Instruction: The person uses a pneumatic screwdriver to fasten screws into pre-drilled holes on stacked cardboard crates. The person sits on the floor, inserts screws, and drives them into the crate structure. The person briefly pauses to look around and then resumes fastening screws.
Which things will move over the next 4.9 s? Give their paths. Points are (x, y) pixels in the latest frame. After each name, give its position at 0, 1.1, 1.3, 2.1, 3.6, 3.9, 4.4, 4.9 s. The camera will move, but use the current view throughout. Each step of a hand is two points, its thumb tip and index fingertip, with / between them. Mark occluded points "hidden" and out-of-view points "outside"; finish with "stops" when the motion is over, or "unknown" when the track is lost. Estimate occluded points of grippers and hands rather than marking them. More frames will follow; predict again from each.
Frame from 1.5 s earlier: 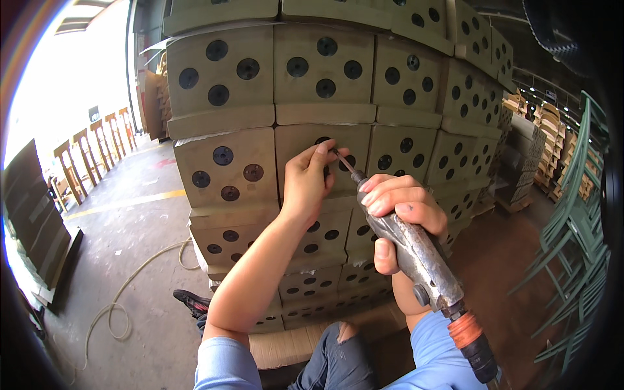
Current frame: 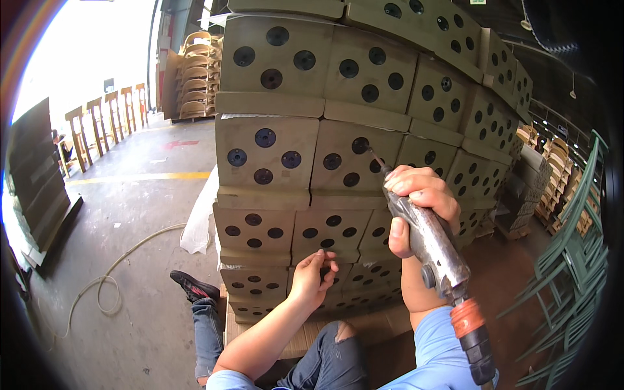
gray pneumatic screwdriver with orange collar: (429, 239) (428, 219) (428, 218) (427, 316) (446, 299) (438, 298) (443, 243) (442, 225)
handful of small black screws: (325, 270) (306, 343) (304, 333) (294, 264) (287, 267) (324, 225) (355, 173) (349, 200)
left hand: (319, 251)/(332, 256) (301, 335)/(304, 335) (301, 324)/(305, 323) (294, 242)/(301, 242) (302, 247)/(300, 259) (334, 195)/(347, 202) (357, 150)/(367, 155) (349, 175)/(354, 182)
right hand: (390, 220)/(419, 195) (391, 200)/(412, 181) (390, 199)/(414, 179) (412, 337)/(435, 302) (442, 329)/(448, 288) (419, 321)/(451, 285) (404, 234)/(442, 206) (403, 214)/(431, 186)

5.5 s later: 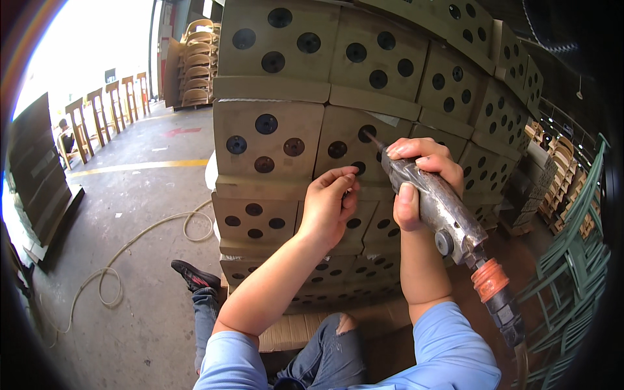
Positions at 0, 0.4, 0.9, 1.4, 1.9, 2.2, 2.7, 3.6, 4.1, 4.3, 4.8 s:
gray pneumatic screwdriver with orange collar: (441, 206) (434, 212) (468, 278) (477, 288) (430, 284) (414, 268) (405, 266) (397, 241) (395, 316) (399, 329) (400, 321)
handful of small black screws: (346, 194) (319, 187) (336, 195) (340, 198) (340, 187) (346, 180) (349, 189) hidden hidden (291, 285) (276, 284)
left hand: (350, 172)/(355, 170) (320, 160)/(329, 168) (334, 160)/(348, 173) (343, 165)/(350, 182) (345, 157)/(361, 166) (346, 156)/(360, 159) (347, 167)/(362, 171) (288, 304)/(298, 305) (297, 298)/(301, 296) (289, 269)/(294, 269) (284, 254)/(293, 260)
right hand: (398, 184)/(426, 161) (404, 197)/(441, 168) (468, 322)/(496, 259) (459, 318)/(484, 268) (390, 289)/(426, 251) (373, 262)/(410, 236) (367, 261)/(402, 231) (358, 223)/(385, 198) (375, 339)/(408, 301) (389, 350)/(412, 314) (384, 344)/(403, 307)

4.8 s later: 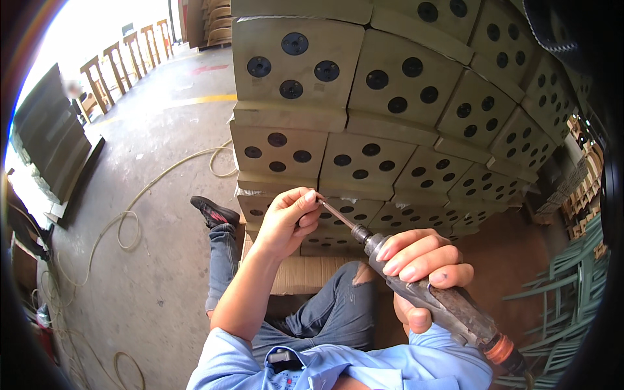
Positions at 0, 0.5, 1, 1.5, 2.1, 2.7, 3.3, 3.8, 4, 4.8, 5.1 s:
gray pneumatic screwdriver with orange collar: (434, 295) (465, 291) (458, 263) (446, 238) (433, 193) (395, 296) (393, 314) (391, 308) (392, 303) (410, 306) (419, 311)
handful of small black screws: (298, 224) hidden hidden hidden (319, 242) (301, 233) (278, 222) (291, 248) (281, 239) (272, 230) (296, 190)
left hand: (311, 191)/(321, 199) (333, 181)/(320, 198) (379, 99)/(393, 105) (374, 115)/(386, 117) (316, 226)/(324, 227) (301, 260)/(303, 260) (276, 206)/(286, 206) (292, 234)/(295, 234) (288, 222)/(293, 224) (292, 203)/(292, 214) (306, 122)/(320, 136)
right hand: (410, 319)/(441, 280) (439, 316)/(463, 278) (405, 240)/(461, 224) (392, 213)/(444, 186) (382, 170)/(421, 138) (359, 309)/(390, 274) (358, 328)/(385, 293) (357, 323)/(377, 286) (358, 319)/(377, 284) (379, 326)/(398, 290) (373, 325)/(420, 289)

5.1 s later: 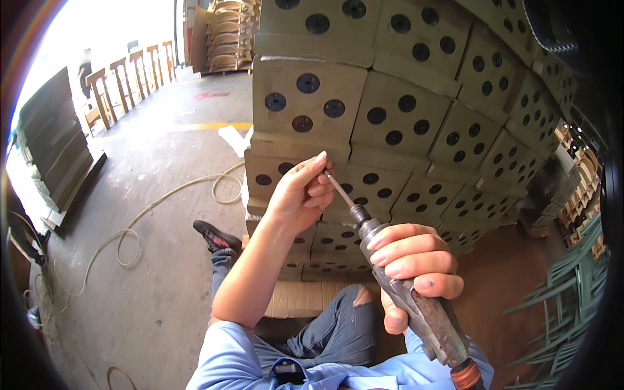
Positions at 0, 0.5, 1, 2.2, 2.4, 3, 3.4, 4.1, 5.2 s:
gray pneumatic screwdriver with orange collar: (419, 302) (405, 260) (383, 248) (372, 245) (374, 245) (368, 244) (372, 238) (371, 226) (384, 221)
handful of small black screws: (304, 215) (347, 148) (348, 146) (347, 141) (348, 141) (339, 179) (320, 209) hidden hidden
left hand: (315, 155)/(327, 167) (346, 115)/(364, 113) (348, 115)/(364, 113) (345, 111)/(363, 111) (345, 113)/(364, 112) (335, 151)/(353, 150) (322, 187)/(336, 192) (392, 314)/(403, 255) (318, 290)/(321, 290)
right hand: (383, 318)/(418, 284) (359, 245)/(403, 217) (338, 227)/(373, 205) (331, 223)/(361, 202) (330, 224)/(359, 203) (325, 219)/(350, 195) (330, 217)/(359, 186) (336, 205)/(366, 177) (346, 211)/(380, 176)

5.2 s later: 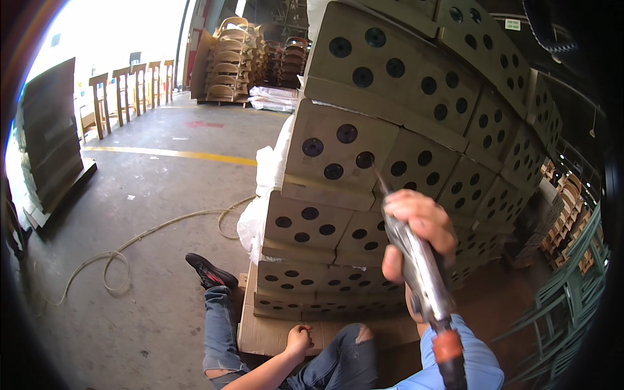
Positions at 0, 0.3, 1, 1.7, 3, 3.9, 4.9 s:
gray pneumatic screwdriver with orange collar: (419, 261) (424, 313) (445, 331) (446, 328) (399, 271) (399, 270) (420, 313)
left hand: (309, 329)/(311, 328) (305, 295)/(302, 297) (317, 214)/(324, 215) (327, 211)/(337, 214) (321, 248)/(327, 246) (306, 281)/(312, 278) (284, 289)/(285, 278)
right hand: (381, 256)/(418, 227) (387, 325)/(426, 293) (405, 346)/(441, 316) (408, 344)/(442, 314) (351, 262)/(381, 234) (357, 256)/(388, 230) (403, 324)/(415, 294)

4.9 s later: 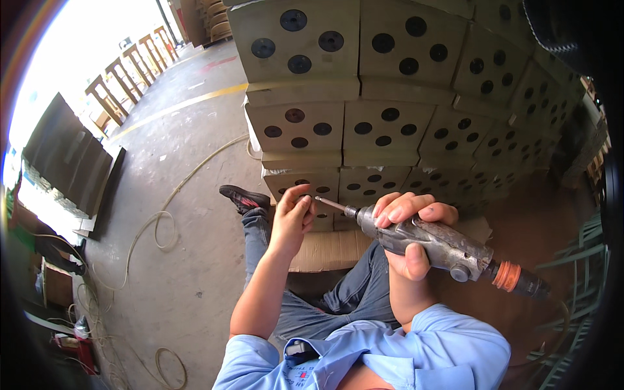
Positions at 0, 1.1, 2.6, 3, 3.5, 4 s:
gray pneumatic screwdriver with orange collar: (434, 244) (417, 274) (282, 197) (270, 188) (366, 250) (412, 281)
left hand: (308, 199)/(310, 187) (300, 149)/(300, 162) (331, 183)/(338, 174) (332, 235)/(334, 229) (340, 254)/(344, 251) (310, 186)/(312, 177)
right hand: (408, 255)/(430, 213) (386, 294)/(408, 256) (263, 183)/(254, 165) (253, 172)/(237, 150) (327, 232)/(346, 221) (364, 281)/(398, 261)

